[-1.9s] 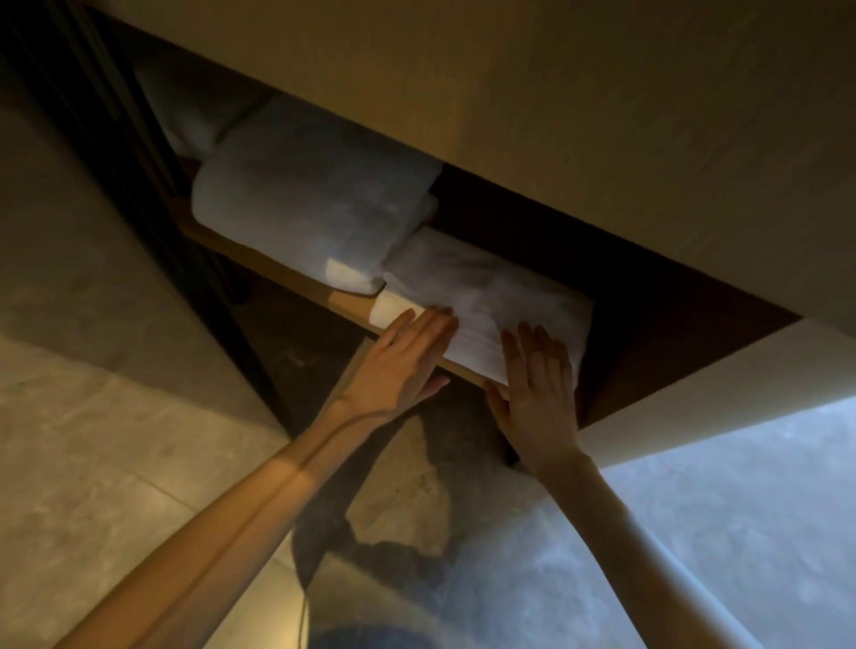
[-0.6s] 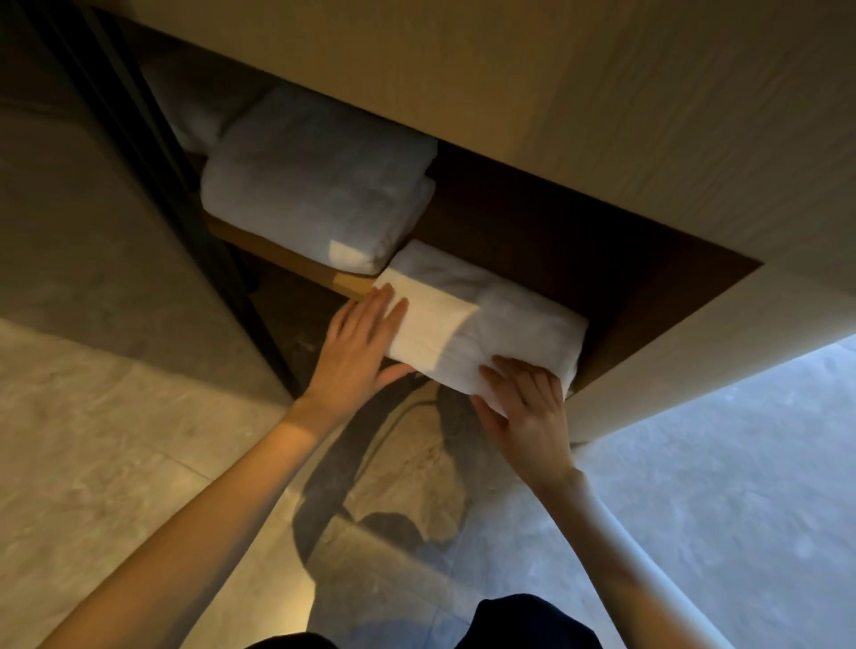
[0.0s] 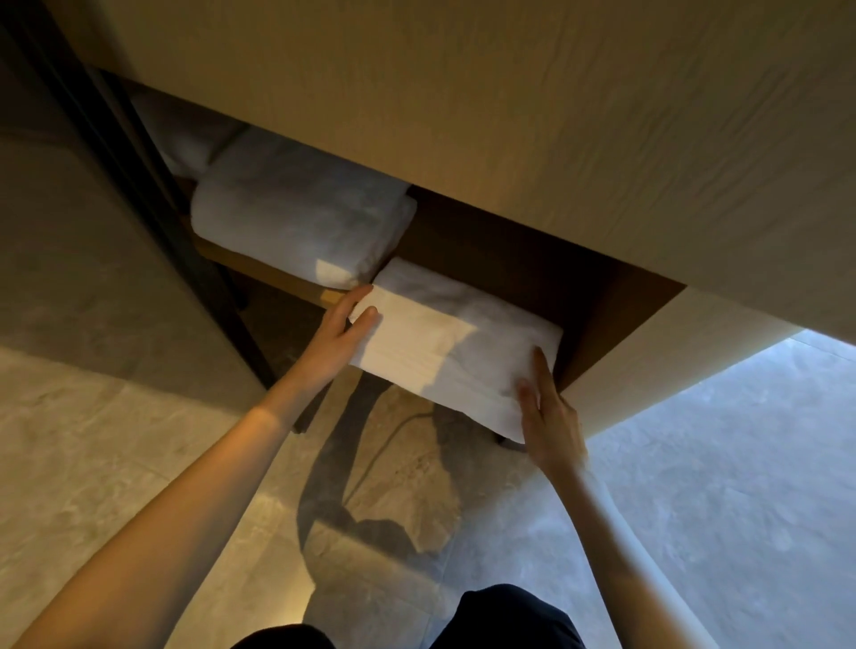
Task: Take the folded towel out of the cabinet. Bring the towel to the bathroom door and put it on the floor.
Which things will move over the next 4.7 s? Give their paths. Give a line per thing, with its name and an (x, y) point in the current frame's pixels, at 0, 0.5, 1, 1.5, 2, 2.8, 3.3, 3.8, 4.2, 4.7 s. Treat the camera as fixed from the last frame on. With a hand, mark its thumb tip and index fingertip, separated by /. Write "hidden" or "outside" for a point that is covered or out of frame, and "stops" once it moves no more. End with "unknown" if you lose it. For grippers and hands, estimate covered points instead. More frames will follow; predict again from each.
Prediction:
white towel: (453, 348) (449, 373) (372, 468) hidden hidden hidden hidden hidden hidden hidden
left hand: (379, 308)/(378, 290) (366, 351)/(377, 318) (236, 505)/(237, 402) unknown
right hand: (522, 379)/(536, 344) (523, 402)/(537, 360) (510, 499)/(516, 404) unknown

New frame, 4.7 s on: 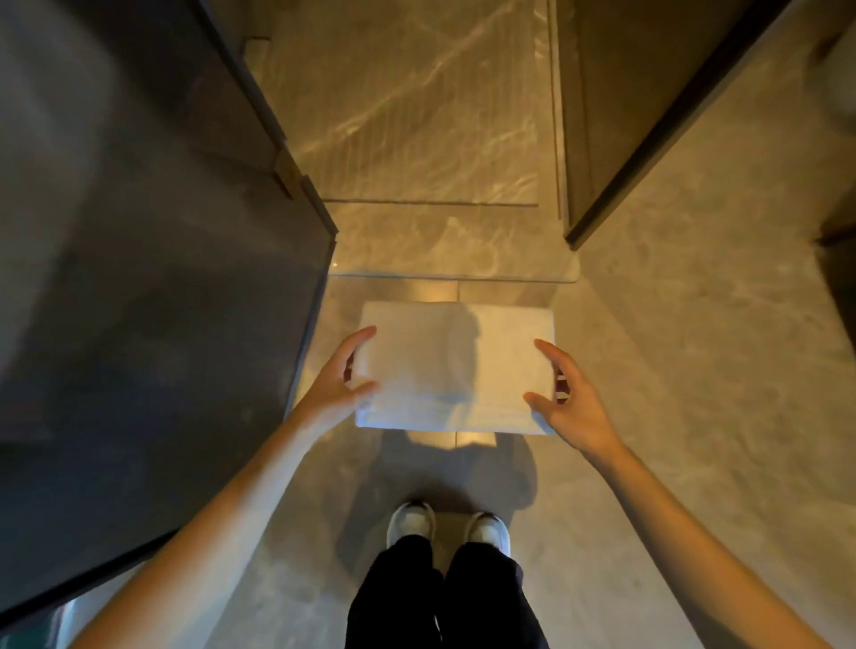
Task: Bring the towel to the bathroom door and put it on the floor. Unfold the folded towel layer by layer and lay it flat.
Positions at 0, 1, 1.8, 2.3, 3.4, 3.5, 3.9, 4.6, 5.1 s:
white towel: (455, 367) (454, 374) (454, 373) (454, 373) (456, 365) (456, 360) (457, 347) stops
left hand: (374, 389)/(376, 335) (417, 378)/(402, 348) (405, 371)/(405, 376) (408, 369)/(404, 374) (420, 339)/(416, 317) (417, 332)/(416, 312) (417, 290)/(413, 286) (424, 344)/(420, 334) (420, 346)/(418, 341)
right hand: (530, 394)/(536, 343) (491, 390)/(497, 361) (498, 384)/(504, 381) (500, 380)/(504, 381) (516, 336)/(510, 325) (512, 329)/(509, 317) (504, 293)/(503, 296) (499, 350)/(502, 342) (501, 351)/(501, 345)

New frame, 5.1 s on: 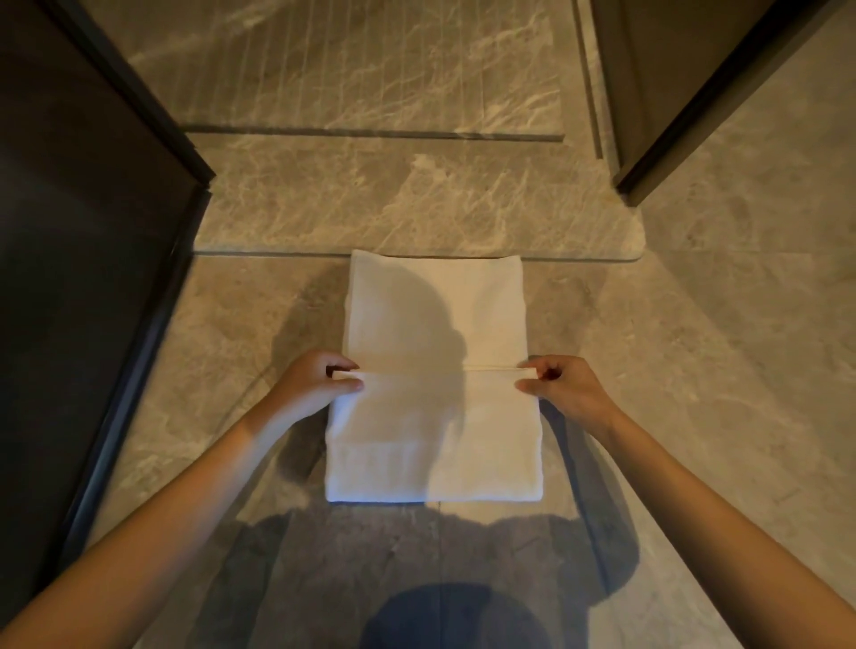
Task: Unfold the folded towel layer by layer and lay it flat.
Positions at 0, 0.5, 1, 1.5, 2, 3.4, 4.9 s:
white towel: (436, 377) (436, 383) (439, 410) (434, 449) (435, 463) (438, 442) (539, 525)
left hand: (365, 381)/(362, 371) (343, 437)/(340, 420) (323, 554)/(332, 540) outside/(342, 640) outside/(340, 629) (356, 354)/(350, 345) (664, 345)/(648, 289)
right hand: (520, 386)/(519, 374) (554, 430)/(554, 413) (578, 541)/(563, 530) (552, 637)/(538, 625) (524, 623)/(515, 605) (327, 519)/(364, 497) (785, 599)/(805, 616)

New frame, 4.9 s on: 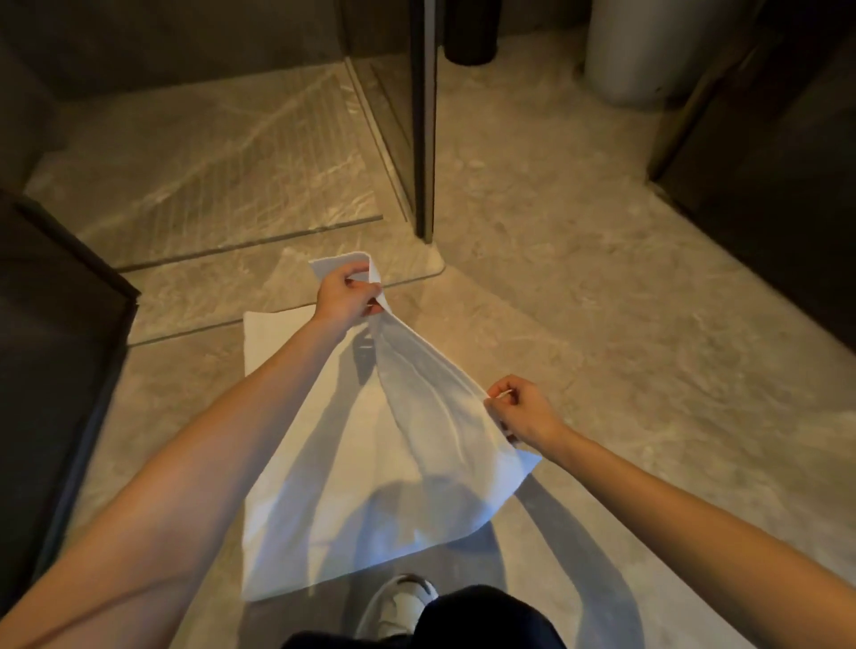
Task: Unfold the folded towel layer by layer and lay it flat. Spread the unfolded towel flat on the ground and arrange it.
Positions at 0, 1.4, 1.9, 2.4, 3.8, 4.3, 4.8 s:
white towel: (374, 428) (393, 406) (397, 421) (397, 421) (376, 417) (335, 419) (294, 421)
left hand: (381, 289)/(371, 267) (464, 326)/(461, 314) (350, 328)/(350, 322) (330, 352)/(331, 349) (323, 343)/(331, 339) (142, 358)/(157, 341) (82, 380)/(89, 358)
right hand: (490, 403)/(491, 402) (548, 432)/(551, 429) (475, 417)/(472, 416) (440, 451)/(438, 454) (380, 463)/(383, 458) (225, 479)/(220, 480) (128, 522)/(124, 516)

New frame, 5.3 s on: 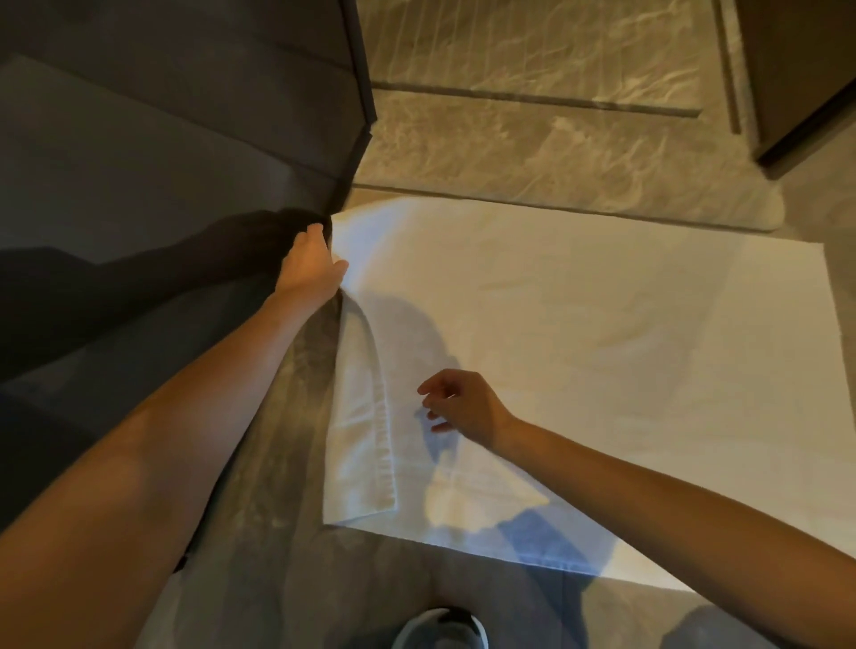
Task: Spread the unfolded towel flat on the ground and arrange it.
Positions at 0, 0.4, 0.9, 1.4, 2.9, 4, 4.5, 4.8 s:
white towel: (588, 381) (602, 390) (585, 374) (564, 376) (532, 382) (535, 342) stops
left hand: (344, 263)/(322, 228) (387, 376)/(381, 331) (388, 522)/(379, 459) (377, 505)/(375, 494) (343, 424)/(323, 390) (349, 205)/(352, 194) (408, 235)/(383, 208) (412, 239)/(380, 209)
right hand: (433, 401)/(420, 398) (467, 422)/(463, 400) (418, 438)/(408, 419) (381, 400)/(383, 397) (381, 385)/(389, 357) (456, 249)/(452, 231) (460, 262)/(463, 230) (496, 255)/(501, 228)

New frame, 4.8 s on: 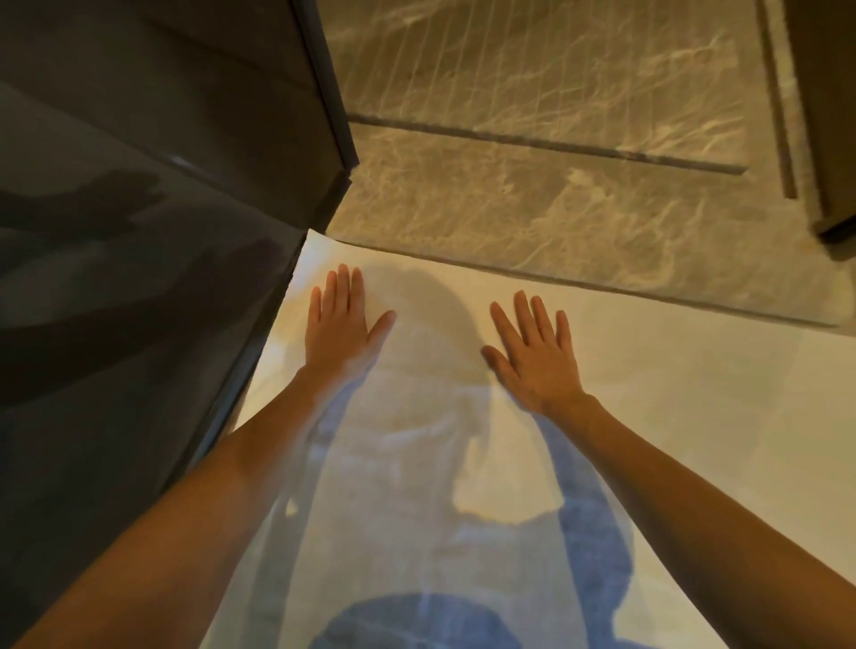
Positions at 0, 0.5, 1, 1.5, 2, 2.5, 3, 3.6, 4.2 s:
white towel: (535, 462) (535, 468) (573, 470) (575, 474) (566, 471) (568, 481) (571, 488) (577, 489) (550, 470)
left hand: (388, 313)/(354, 271) (379, 307)/(341, 270) (416, 304)/(373, 263) (413, 304)/(371, 266) (417, 344)/(387, 298) (414, 373)/(383, 325) (421, 378)/(389, 327) (418, 363)/(386, 315) (403, 325)/(365, 280)
right hand: (488, 346)/(498, 303) (532, 349)/(543, 311) (605, 375)/(620, 329) (590, 376)/(607, 330) (612, 365)/(633, 324) (681, 409)/(712, 372) (692, 421)/(722, 383) (566, 374)/(577, 338) (474, 344)/(488, 304)

